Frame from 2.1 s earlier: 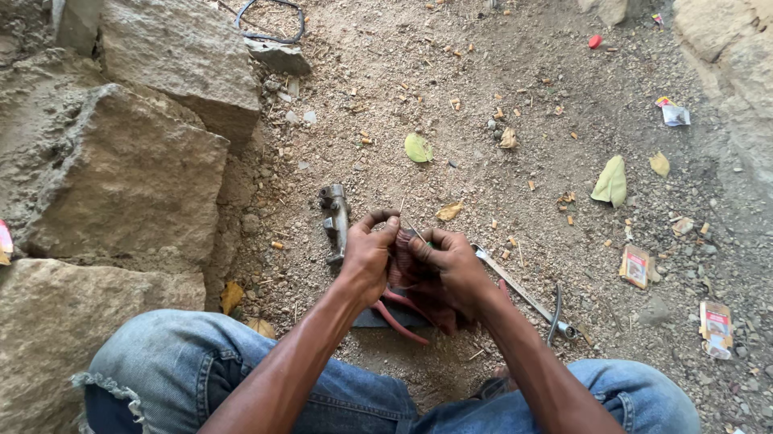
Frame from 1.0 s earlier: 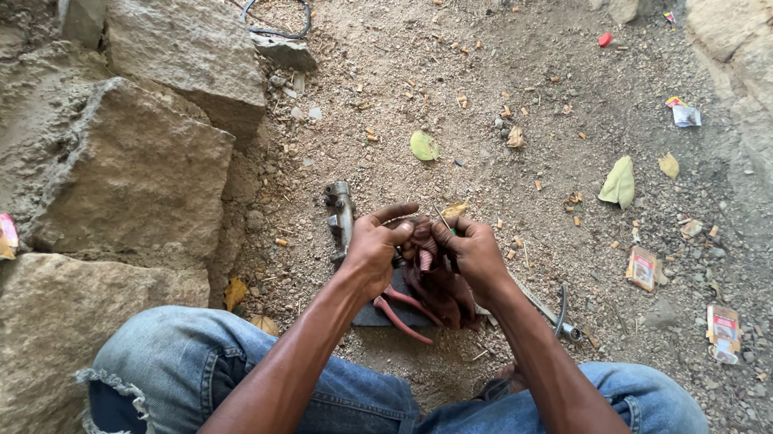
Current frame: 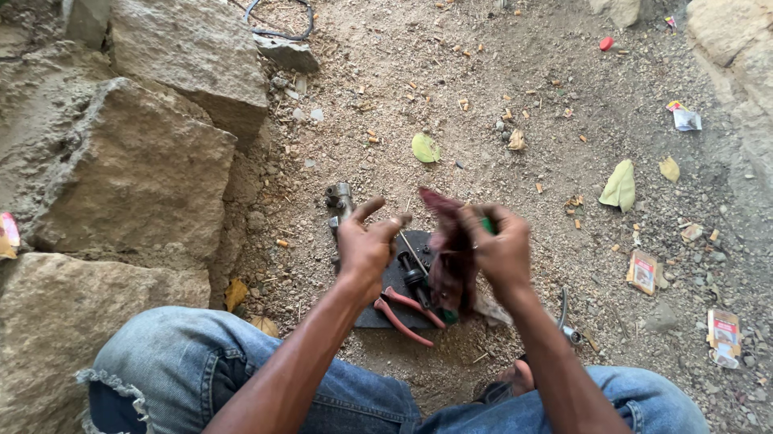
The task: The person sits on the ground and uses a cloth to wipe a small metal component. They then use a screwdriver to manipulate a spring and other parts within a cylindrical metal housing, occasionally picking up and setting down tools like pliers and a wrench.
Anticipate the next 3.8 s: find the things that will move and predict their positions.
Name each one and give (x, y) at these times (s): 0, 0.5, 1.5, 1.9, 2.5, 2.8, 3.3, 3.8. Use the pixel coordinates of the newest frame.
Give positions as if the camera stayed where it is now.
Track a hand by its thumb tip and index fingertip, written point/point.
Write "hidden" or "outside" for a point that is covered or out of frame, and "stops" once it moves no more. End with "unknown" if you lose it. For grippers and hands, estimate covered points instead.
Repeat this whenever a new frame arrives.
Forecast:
maroon cloth rag: (449, 256) (424, 245) (487, 308) stops
small green-handled screwdriver: (484, 223) (451, 241) (467, 237) (453, 239) (455, 238) (452, 240) (451, 239) (446, 236)
left hand: (396, 221)/(379, 200) (418, 237)/(404, 200) (426, 235)/(413, 217) (394, 233)/(399, 226) (367, 250)/(378, 242) (370, 251)/(370, 248) (366, 256)/(367, 252) (414, 234)/(415, 227)
right hand: (466, 210)/(463, 219) (437, 224)/(442, 234) (440, 237)/(439, 228) (432, 239)/(435, 238) (439, 243)/(442, 240) (436, 245)/(440, 238) (438, 243)/(442, 238) (422, 237)/(423, 230)

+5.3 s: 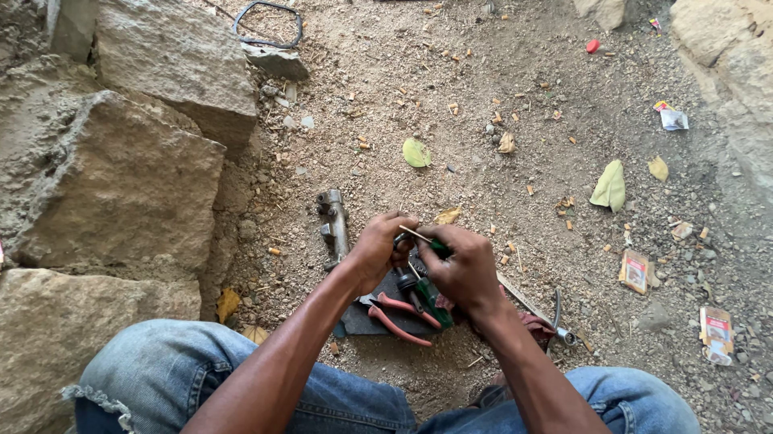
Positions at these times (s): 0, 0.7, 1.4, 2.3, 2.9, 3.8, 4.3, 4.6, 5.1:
small green-handled screwdriver: (434, 244) (463, 245) (460, 230) (444, 240) (444, 247) (454, 247) (445, 254) (440, 262) (439, 261)
left hand: (410, 221)/(412, 229) (402, 225)/(414, 230) (410, 245)/(414, 238) (414, 235)/(412, 238) (410, 232)/(416, 237) (413, 251)/(420, 228) (379, 275)/(392, 269) (381, 273)/(397, 265) (385, 268)/(393, 260)
right hand: (422, 244)/(419, 234) (453, 212)/(443, 231) (443, 232)/(438, 225) (426, 245)/(424, 237) (426, 247)/(424, 247) (431, 248)/(428, 244) (437, 271)/(438, 257) (431, 282)/(431, 263) (435, 279)/(433, 267)

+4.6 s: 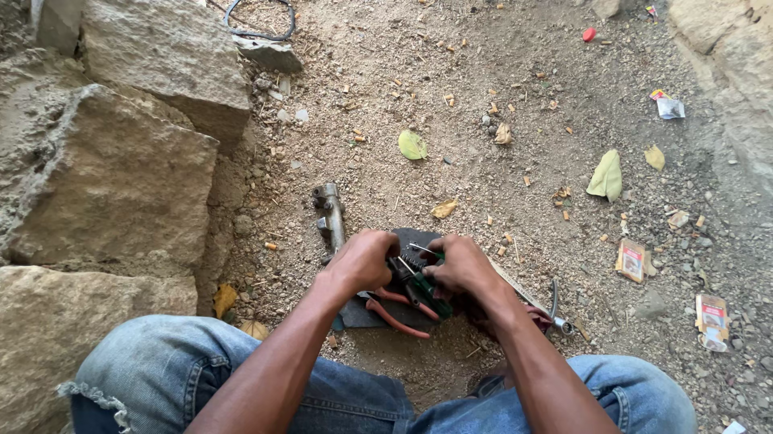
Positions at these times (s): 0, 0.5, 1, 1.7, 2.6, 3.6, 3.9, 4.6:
maroon cloth rag: (473, 313) (473, 313) (473, 313) (473, 313) (474, 264) (440, 257) (463, 245) (438, 265)
small green-handled screwdriver: (436, 254) (435, 254) (455, 236) (447, 244) (426, 274) stops
metal coil spring: (414, 254) (414, 254) (421, 241) (396, 222) (405, 220) hidden hidden hidden
left hand: (377, 267)/(393, 259) (381, 261)/(389, 253) (405, 238)/(399, 238) (387, 216)/(392, 216) (399, 213)/(408, 220) (428, 227)/(433, 219) (408, 207)/(424, 208) (416, 224)/(399, 220)
right hand: (427, 275)/(427, 256) (431, 271)/(429, 260) (440, 251)/(443, 244) (440, 252)/(438, 248) (508, 242)/(497, 232) (455, 217)/(444, 208) (472, 225)/(466, 208) (454, 235)/(448, 227)

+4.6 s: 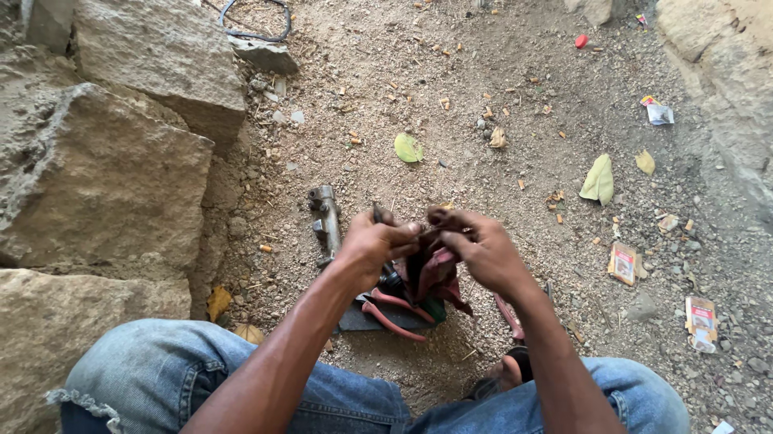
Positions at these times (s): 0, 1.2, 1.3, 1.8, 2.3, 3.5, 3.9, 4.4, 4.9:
maroon cloth rag: (435, 268) (460, 282) (480, 274) (479, 295) (479, 259) (411, 238) (421, 267) (430, 292) (427, 277)
left hand: (411, 226)/(394, 221) (424, 248)/(402, 228) (410, 236)/(388, 218) (402, 250)/(399, 247) (398, 201)/(431, 230) (398, 213)/(413, 233) (412, 218)/(413, 249) (432, 231)/(418, 234) (422, 232)/(411, 249)
right hand: (449, 236)/(442, 228) (456, 231)/(457, 240) (474, 233)/(484, 244) (457, 250)/(468, 248) (472, 200)/(468, 205) (414, 246)/(406, 207) (417, 241)/(419, 214) (441, 218)/(428, 221) (425, 210)/(419, 224)

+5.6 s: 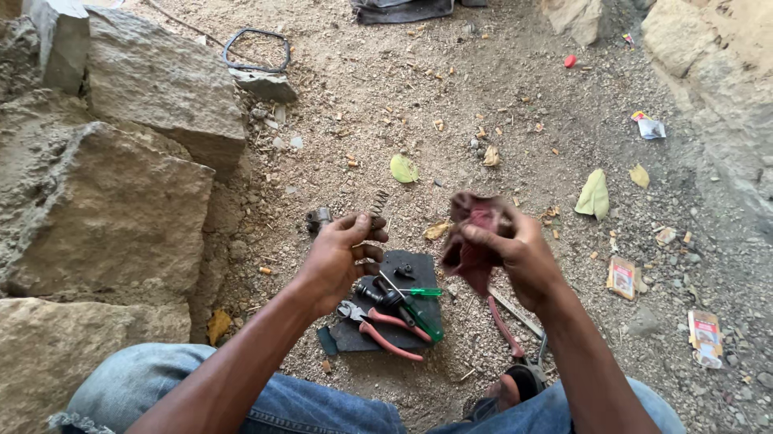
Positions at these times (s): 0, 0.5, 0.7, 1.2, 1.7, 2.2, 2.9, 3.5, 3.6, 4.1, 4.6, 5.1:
maroon cloth rag: (475, 239) (418, 288) (409, 291) (442, 300) (418, 308) (429, 319) (438, 307) (434, 268) (425, 272) (425, 274) (361, 268) (320, 224)
metal coil spring: (379, 203) (422, 244) (419, 245) (417, 252) hidden hidden hidden (381, 258) (378, 256) (363, 247) hidden hidden
left hand: (365, 218)/(382, 227) (407, 267)/(401, 268) (397, 239)/(391, 240) (412, 243)/(410, 258) (405, 239)/(410, 271) (421, 248)/(408, 261) (401, 259)/(395, 258) (382, 225)/(403, 237) (414, 250)/(417, 255) (376, 208)/(386, 226) (362, 207)/(368, 210) (305, 172)/(327, 168)
right hand: (469, 232)/(470, 205) (418, 258)/(408, 254) (415, 262)/(411, 260) (427, 260)/(434, 237) (419, 248)/(417, 245) (432, 229)/(423, 240) (430, 228)/(418, 239) (461, 244)/(452, 236) (453, 242)/(443, 236) (452, 228)/(439, 220) (433, 253)/(437, 242) (431, 296)/(429, 287)

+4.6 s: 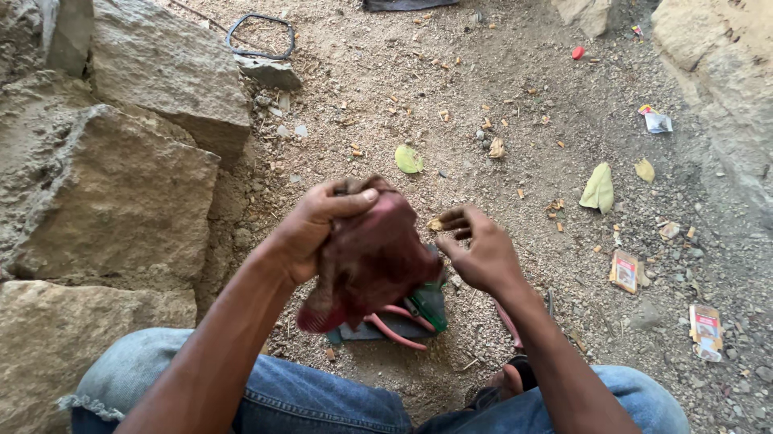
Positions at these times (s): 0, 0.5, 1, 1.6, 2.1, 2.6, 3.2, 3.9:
maroon cloth rag: (368, 256) (328, 212) (384, 234) (408, 268) (418, 269) (431, 258) (431, 252) (433, 239)
metal coil spring: hidden hidden hidden (345, 204) (364, 207) (382, 210) (388, 215) (391, 214)
left hand: (370, 195)/(376, 198) (313, 158)/(335, 155) (448, 263)/(440, 265) (317, 179)/(343, 180) (353, 193)/(381, 205) (383, 209)/(389, 196) (382, 204)/(388, 195) (379, 194)/(385, 192)
right hand: (438, 243)/(442, 232) (435, 286)/(434, 277) (420, 258)/(418, 246) (424, 265)/(416, 274) (418, 270)/(407, 270) (419, 268)/(409, 272) (416, 266)/(412, 274) (423, 257)/(416, 263)

